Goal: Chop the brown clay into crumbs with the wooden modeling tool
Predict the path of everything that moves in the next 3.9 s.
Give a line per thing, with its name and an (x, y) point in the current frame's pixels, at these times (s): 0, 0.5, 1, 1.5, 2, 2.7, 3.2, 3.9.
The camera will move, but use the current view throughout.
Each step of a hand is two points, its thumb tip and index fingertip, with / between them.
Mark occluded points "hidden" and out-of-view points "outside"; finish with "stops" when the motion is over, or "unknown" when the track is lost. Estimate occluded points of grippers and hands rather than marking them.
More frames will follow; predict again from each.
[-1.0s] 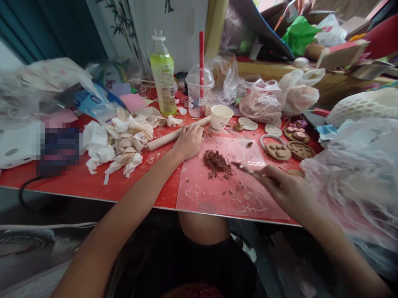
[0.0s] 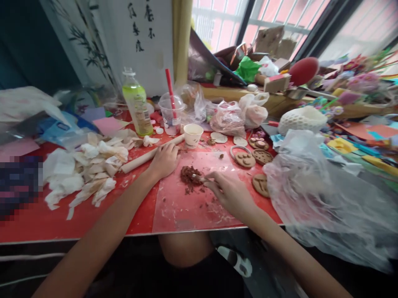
wooden modeling tool: (202, 179) (211, 188) (217, 185) (196, 181) (207, 176) (204, 182) (207, 175) (209, 182)
right hand: (208, 182)/(208, 183) (212, 189)/(215, 194) (216, 185)/(226, 191) (202, 182)/(206, 187) (203, 176)/(208, 178) (205, 183)/(210, 188) (207, 180)/(211, 181) (211, 183)/(212, 186)

